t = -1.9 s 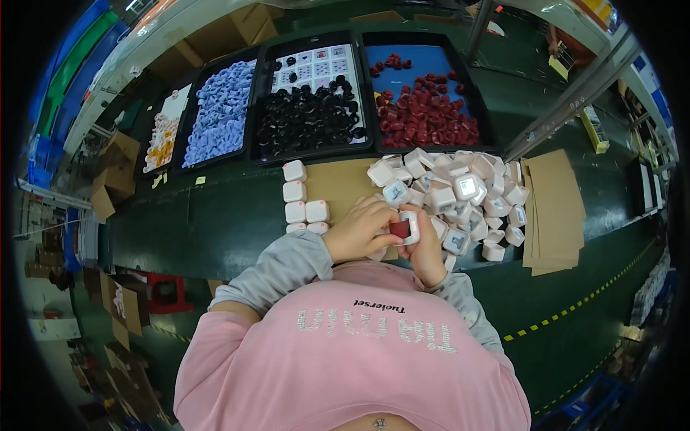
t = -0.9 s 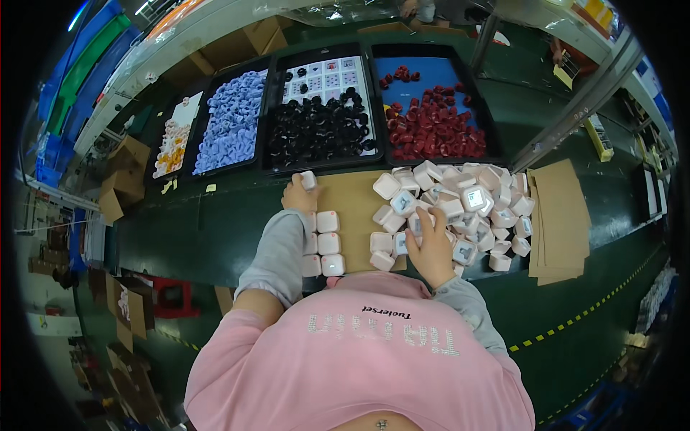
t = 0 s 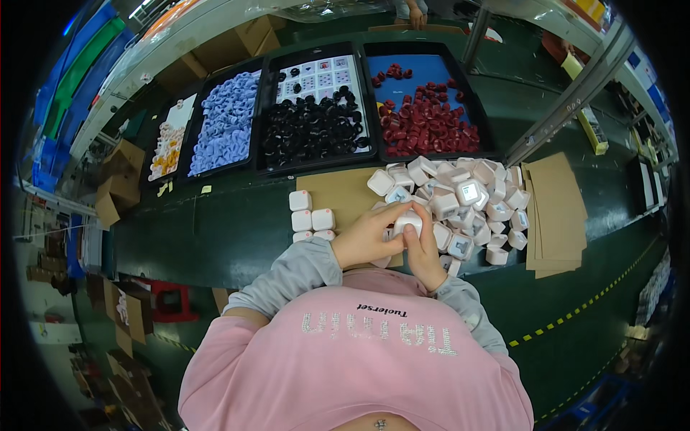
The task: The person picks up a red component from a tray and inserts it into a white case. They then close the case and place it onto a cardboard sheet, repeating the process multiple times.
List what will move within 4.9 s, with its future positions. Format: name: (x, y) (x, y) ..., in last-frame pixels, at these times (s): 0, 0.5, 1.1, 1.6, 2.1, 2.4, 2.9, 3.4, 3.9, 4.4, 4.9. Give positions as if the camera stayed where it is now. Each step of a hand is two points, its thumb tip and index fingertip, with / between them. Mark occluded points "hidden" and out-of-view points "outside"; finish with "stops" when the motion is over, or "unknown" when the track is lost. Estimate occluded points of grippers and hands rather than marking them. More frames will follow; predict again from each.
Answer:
white square case: (301, 200) (301, 200) (301, 200) (301, 200) (301, 200) (301, 200) (301, 200) (301, 200) (308, 198) (313, 196) (407, 232)
left hand: (400, 238)/(410, 201) (400, 239)/(414, 207) (395, 234)/(399, 200) (404, 229)/(402, 198) (405, 240)/(412, 214) (400, 238)/(407, 218) (407, 239)/(410, 222) (402, 249)/(401, 233) (389, 174)/(379, 165) (324, 204)/(311, 184) (399, 249)/(413, 209)
right hand: (405, 228)/(413, 203) (409, 226)/(412, 210) (408, 227)/(416, 200) (420, 217)/(411, 203) (405, 228)/(413, 206) (406, 230)/(410, 214) (432, 218)/(414, 211) (426, 215)/(403, 215) (406, 226)/(415, 206) (394, 235)/(400, 212) (413, 220)/(407, 208)

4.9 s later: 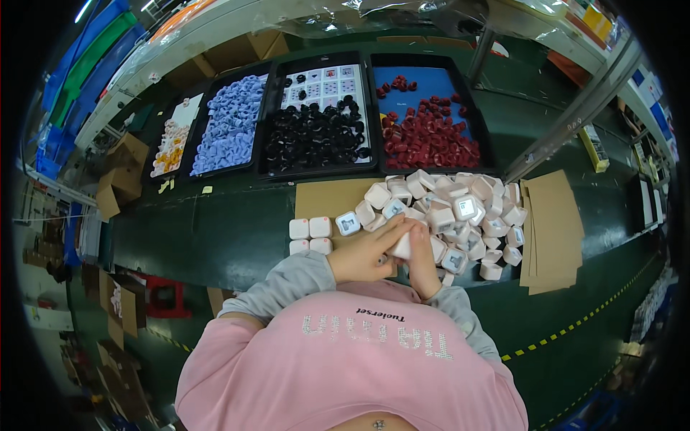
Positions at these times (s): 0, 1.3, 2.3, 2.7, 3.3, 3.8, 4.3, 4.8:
white square case: (402, 245) (413, 244) (405, 243) (393, 235) (387, 246) hidden hidden hidden
white square case: (299, 228) (299, 228) (299, 228) (300, 227) (302, 225) (391, 240) (394, 243) (395, 246)
left hand: (393, 261)/(409, 222) (400, 253)/(404, 236) (393, 257)/(393, 240) (398, 185)/(394, 164) (311, 235)/(312, 214) (384, 243)/(391, 216) (387, 253)/(395, 218) (393, 263)/(401, 221)
right hand: (409, 233)/(404, 221) (420, 230)/(409, 222) (417, 227)/(392, 230) (390, 245)/(401, 220) (381, 249)/(386, 230) (399, 239)/(401, 214) (408, 233)/(404, 218) (405, 235)/(400, 223)

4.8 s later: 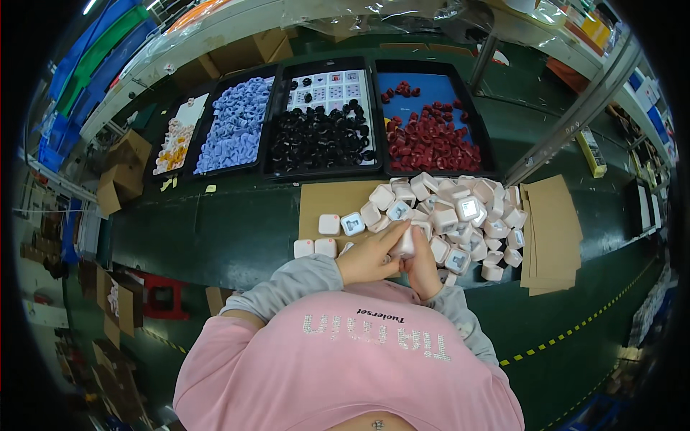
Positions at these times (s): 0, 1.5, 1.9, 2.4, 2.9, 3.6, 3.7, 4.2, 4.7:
white square case: (403, 241) (397, 241) (399, 244) (408, 247) (406, 245) (383, 243) (382, 240) (380, 240) hidden
white square case: (329, 224) (329, 224) (329, 224) (329, 224) (329, 224) (329, 224) (329, 224) (332, 216) (399, 241)
left hand: (398, 261)/(406, 220) (395, 250)/(401, 225) (384, 241)/(396, 228) (397, 255)/(396, 242) (395, 263)/(393, 247) (332, 253)/(324, 226) (332, 261)/(322, 230) (342, 226)/(333, 205) (397, 258)/(396, 219)
right hand: (410, 234)/(405, 223) (398, 243)/(403, 223) (412, 236)/(409, 222) (416, 237)/(406, 227) (419, 231)/(401, 227) (390, 252)/(394, 233) (389, 250)/(393, 231) (390, 252)/(393, 234) (411, 233)/(402, 220)

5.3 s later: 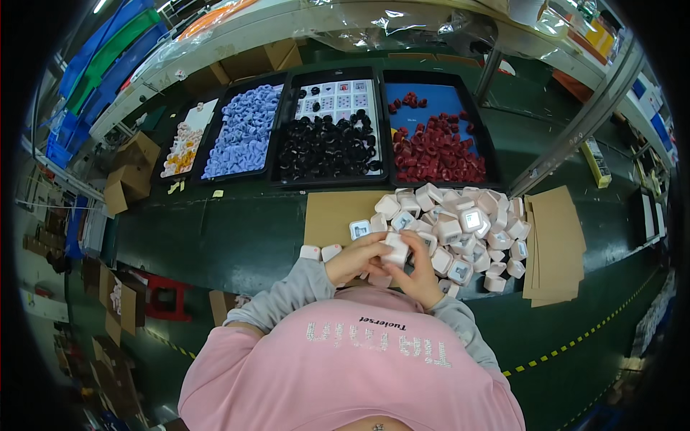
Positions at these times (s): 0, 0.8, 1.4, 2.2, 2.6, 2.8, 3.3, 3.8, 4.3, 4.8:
white square case: (395, 250) (398, 251) (395, 253) (408, 255) (404, 254) (406, 251) (405, 239) (394, 243) hidden hidden
white square case: (331, 253) (331, 253) (331, 253) (331, 253) (331, 253) (331, 253) (331, 253) (333, 250) (402, 247) (398, 254)
left hand: (388, 253)/(396, 236) (393, 252)/(399, 242) (395, 262)/(401, 243) (395, 266)/(397, 250) (393, 268)/(394, 250) (392, 258)/(395, 242) (369, 234)/(365, 212) (333, 262)/(330, 240) (394, 266)/(400, 230) (405, 272)/(396, 236)
right hand: (391, 264)/(403, 237) (401, 256)/(404, 232) (397, 255)/(403, 237) (416, 244)/(403, 239) (415, 240)/(395, 243) (418, 238)/(395, 243) (403, 253)/(415, 233) (392, 256)/(398, 234) (414, 238)/(401, 227) (417, 242)/(405, 230)

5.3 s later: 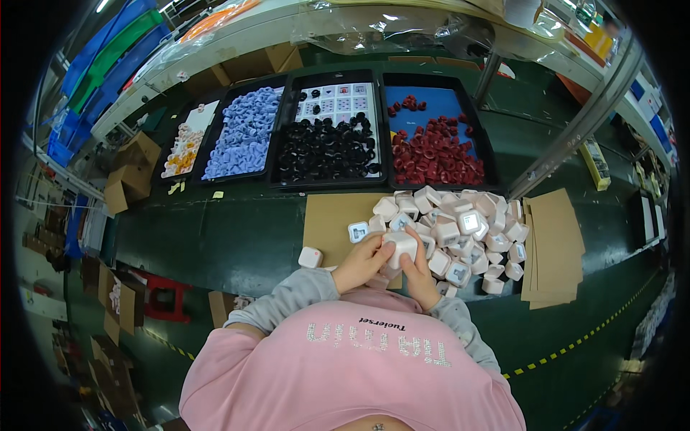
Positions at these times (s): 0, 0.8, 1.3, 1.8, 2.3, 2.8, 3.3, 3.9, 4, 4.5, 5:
white square case: (401, 249) (396, 251) (390, 258) (404, 257) (400, 260) (394, 249) (393, 250) (390, 255) hidden hidden hidden
white square case: (309, 258) (309, 258) (309, 258) (309, 258) (309, 258) (310, 257) (310, 257) (318, 214) (346, 218) (399, 254) (398, 253)
red component: hidden hidden (397, 258) (395, 257) (393, 264) (425, 188) hidden hidden hidden hidden hidden
left hand: (390, 245)/(392, 241) (395, 265)/(393, 234) (368, 255)/(384, 240) (394, 268)/(391, 256) (393, 277)/(389, 261) (405, 210)/(401, 184) (325, 293)/(327, 266) (318, 225)/(324, 218) (337, 229)/(343, 219) (393, 274)/(398, 233) (390, 269)/(397, 236)
right hand: (401, 254)/(406, 228) (396, 256)/(399, 235) (415, 247)/(403, 241) (414, 247)/(400, 243) (413, 242)/(393, 253) (413, 243)/(406, 239) (392, 260)/(399, 242) (387, 266)/(392, 243) (382, 264)/(393, 235) (415, 247)/(402, 234) (395, 256)/(405, 234)

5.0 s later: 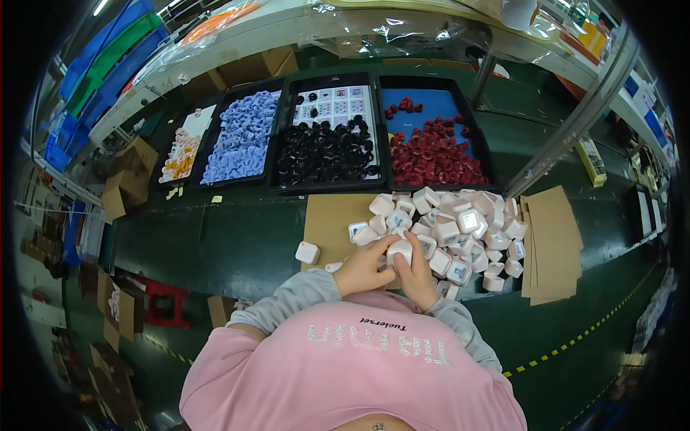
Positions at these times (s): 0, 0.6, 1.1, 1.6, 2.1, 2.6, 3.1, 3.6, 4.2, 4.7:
white square case: (399, 253) (400, 256) (402, 259) (386, 260) (385, 261) (393, 257) (391, 261) (398, 256) (396, 265) (384, 252)
white square case: (307, 252) (307, 252) (307, 252) (307, 252) (307, 252) (307, 252) (307, 252) (307, 252) (318, 242) (325, 236)
left hand: (391, 269)/(397, 236) (394, 270)/(402, 238) (394, 270)/(401, 236) (379, 265)/(390, 240) (380, 265)/(388, 246) (381, 257)/(385, 243) (380, 266)/(384, 260) (377, 266)/(381, 258) (365, 208)/(359, 187) (333, 250)/(323, 229)
right hand: (397, 256)/(405, 234) (410, 245)/(400, 248) (405, 249)/(399, 246) (386, 276)/(390, 241) (385, 279)/(387, 249) (384, 277)/(394, 244) (385, 279)/(394, 247) (394, 277)/(398, 240) (389, 275)/(391, 254) (382, 270)/(381, 251)

